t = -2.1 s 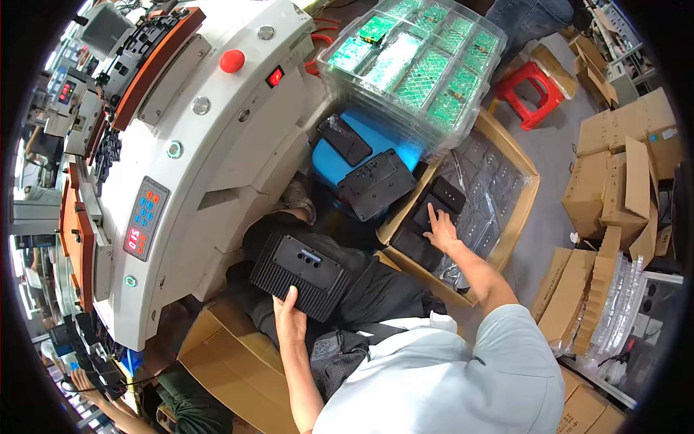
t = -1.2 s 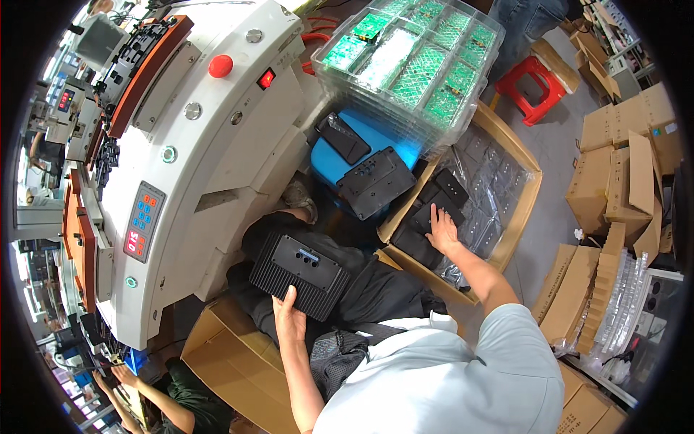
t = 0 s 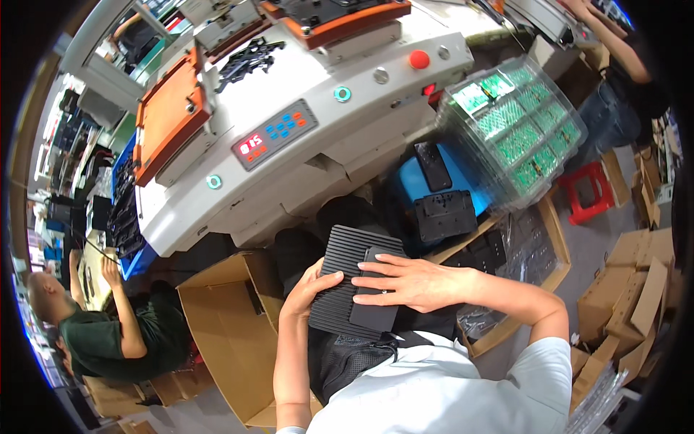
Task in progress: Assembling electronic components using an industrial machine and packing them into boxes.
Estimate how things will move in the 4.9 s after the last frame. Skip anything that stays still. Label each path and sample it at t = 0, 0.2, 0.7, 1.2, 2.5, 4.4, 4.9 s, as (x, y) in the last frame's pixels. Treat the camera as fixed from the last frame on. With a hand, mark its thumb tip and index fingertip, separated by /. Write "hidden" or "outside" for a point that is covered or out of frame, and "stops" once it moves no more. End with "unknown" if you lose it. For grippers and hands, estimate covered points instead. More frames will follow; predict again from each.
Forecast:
black ribbed plastic panel: (352, 280) (355, 288) (328, 297) (320, 270) (195, 90) (171, 102) (167, 90)
small black cover plate: (376, 291) (376, 293) (349, 303) hidden hidden hidden hidden
left hand: (338, 273)/(343, 258) (343, 280)/(350, 262) (297, 259)/(328, 266) (316, 292)/(321, 273) (195, 101)/(184, 93) (186, 105)/(184, 102) (240, 196)/(224, 178)
right hand: (401, 294)/(360, 299) (403, 302)/(355, 305) (375, 288)/(347, 289) (353, 264)/(368, 269) (211, 61)/(220, 60) (198, 103)/(196, 98) (348, 226)/(336, 216)

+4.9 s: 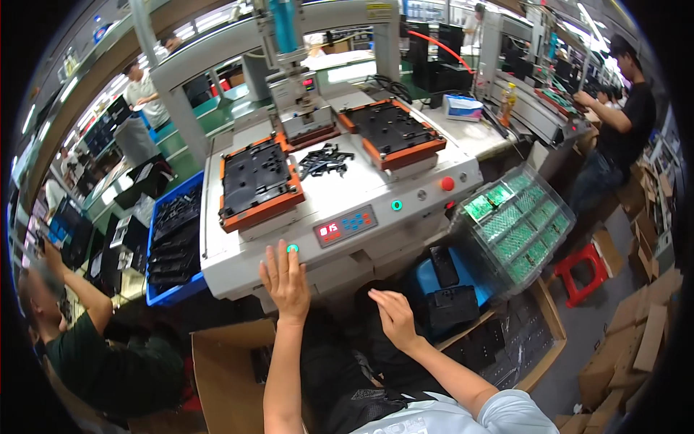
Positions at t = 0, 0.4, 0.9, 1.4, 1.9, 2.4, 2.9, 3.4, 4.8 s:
black ribbed plastic panel: (390, 126) (390, 126) (390, 126) (391, 132) (389, 123) (474, 129) (471, 137) stops
black ribbed plastic panel: (451, 307) (451, 307) (451, 307) (451, 307) (451, 307) (451, 307) (451, 307) (442, 309) (346, 349)
left hand: (301, 264)/(292, 247) (291, 275)/(277, 261) (294, 274)/(281, 263) (297, 276)/(284, 266) (296, 276)/(282, 265) (297, 277)/(280, 268) (289, 272)/(269, 263) (287, 274)/(274, 259) (325, 360)/(318, 341)
right hand: (382, 303)/(374, 294) (455, 192)/(454, 183) (436, 123)/(439, 131) (391, 99)/(399, 99) (395, 106)/(412, 113) (490, 121)/(489, 126) (490, 182)/(486, 178) (468, 324)/(473, 325) (343, 165)/(349, 145)

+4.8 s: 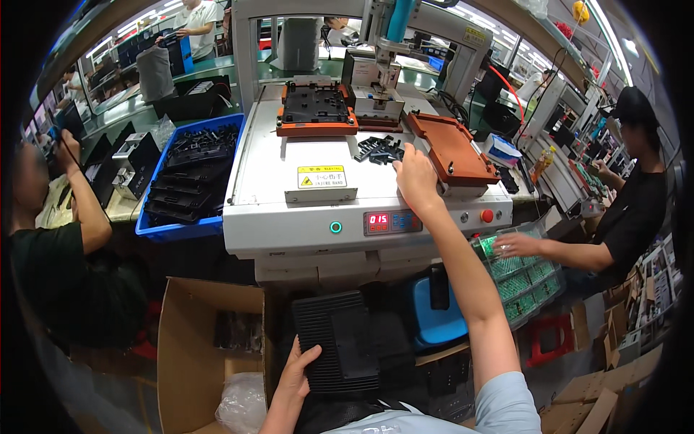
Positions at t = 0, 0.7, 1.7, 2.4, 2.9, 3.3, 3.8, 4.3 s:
black ribbed plastic panel: (336, 342) (349, 313) (363, 312) (366, 325) (366, 329) (355, 329) (364, 324) (358, 332)
small dark plastic insert: hidden (395, 291) (391, 305) (387, 316) (393, 317) (385, 317) (387, 317) (380, 327)
left hand: (319, 348)/(313, 326) (347, 333)/(326, 308) (357, 339)/(328, 315) (352, 340)/(335, 309) (354, 340)/(338, 316) (344, 339)/(330, 315) (349, 332)/(336, 310) (341, 337)/(330, 317)
right hand: (396, 162)/(407, 145) (398, 298)/(393, 282) (392, 312)/(398, 298) (388, 322)/(385, 310) (387, 319)/(390, 315) (378, 320)/(379, 314) (388, 326)/(387, 306) (390, 322)/(386, 310)

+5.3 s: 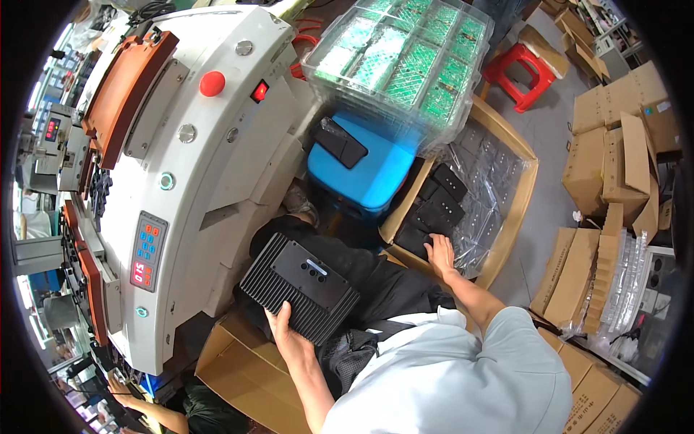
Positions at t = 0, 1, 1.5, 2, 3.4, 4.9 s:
black ribbed plastic panel: (299, 289) (295, 297) (284, 317) (247, 305) (146, 62) (126, 83)
small black cover plate: (418, 240) (369, 232) (295, 305) hidden hidden hidden
small dark plastic insert: (317, 268) (307, 281) hidden hidden hidden hidden
left hand: (285, 305)/(271, 287) (277, 315)/(269, 298) (270, 330)/(260, 309) (245, 333)/(289, 305) (268, 307)/(271, 294) (267, 309)/(269, 294)
right hand: (425, 246)/(430, 236) (386, 221)/(369, 219) (316, 289)/(286, 301) (304, 282)/(287, 270) (177, 16)/(180, 17) (132, 37)/(136, 35)

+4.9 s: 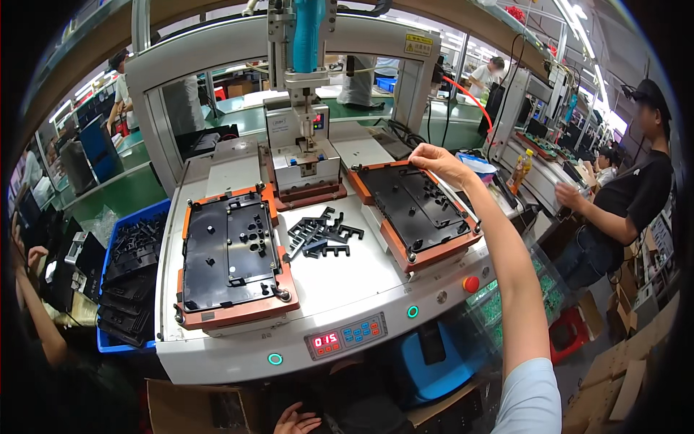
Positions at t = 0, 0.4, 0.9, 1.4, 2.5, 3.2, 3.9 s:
black ribbed plastic panel: (230, 250) (230, 250) (230, 250) (230, 250) (230, 250) (230, 250) (257, 229)
black ribbed plastic panel: (412, 204) (404, 192) stops
left hand: (293, 413)/(300, 404) (293, 415)/(299, 404) (295, 412)/(301, 401) (294, 414)/(299, 402) (131, 326)/(132, 314) (177, 307)/(176, 297) (178, 304)/(179, 294)
right hand: (412, 159)/(412, 160) (469, 180)/(459, 183) (477, 218)/(471, 212) (412, 321)/(419, 299) (288, 240)/(294, 246) (300, 260)/(308, 248) (280, 173)/(291, 172)

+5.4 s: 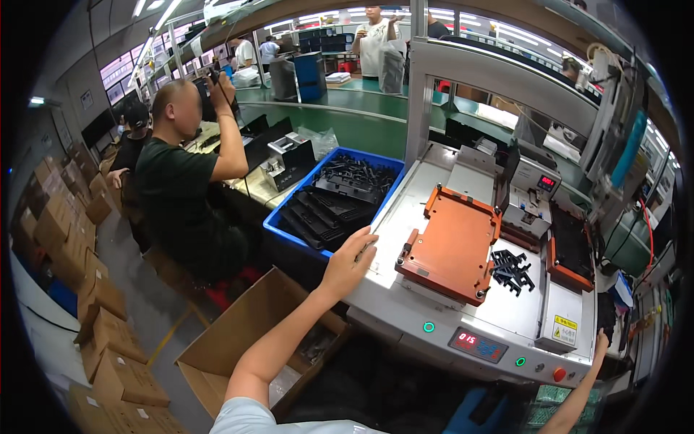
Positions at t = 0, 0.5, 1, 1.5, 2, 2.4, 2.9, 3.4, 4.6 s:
black ribbed plastic panel: (606, 315) (596, 332) (596, 332) (596, 332) (596, 332) (596, 332) hidden hidden hidden
black ribbed plastic panel: (349, 187) (355, 186) (352, 145) (378, 337) (392, 384) (385, 385) (389, 372) (398, 368) (384, 397)
small dark plastic insert: hidden hidden hidden hidden hidden hidden (512, 295) (436, 368) (399, 399)
left hand: (388, 248)/(391, 236) (365, 192)/(362, 182) (338, 163)/(339, 158) (347, 339)/(357, 325) (373, 382)/(382, 364) (369, 383)/(376, 367) (377, 376)/(381, 356) (390, 386)/(389, 363) (379, 383)/(386, 386)
right hand: (594, 343)/(590, 349) (552, 407)/(549, 408) (534, 426)/(536, 421) (437, 378)/(441, 357) (424, 390)/(426, 377) (520, 290)/(522, 288) (515, 300)/(518, 299) (438, 377)/(444, 372) outside

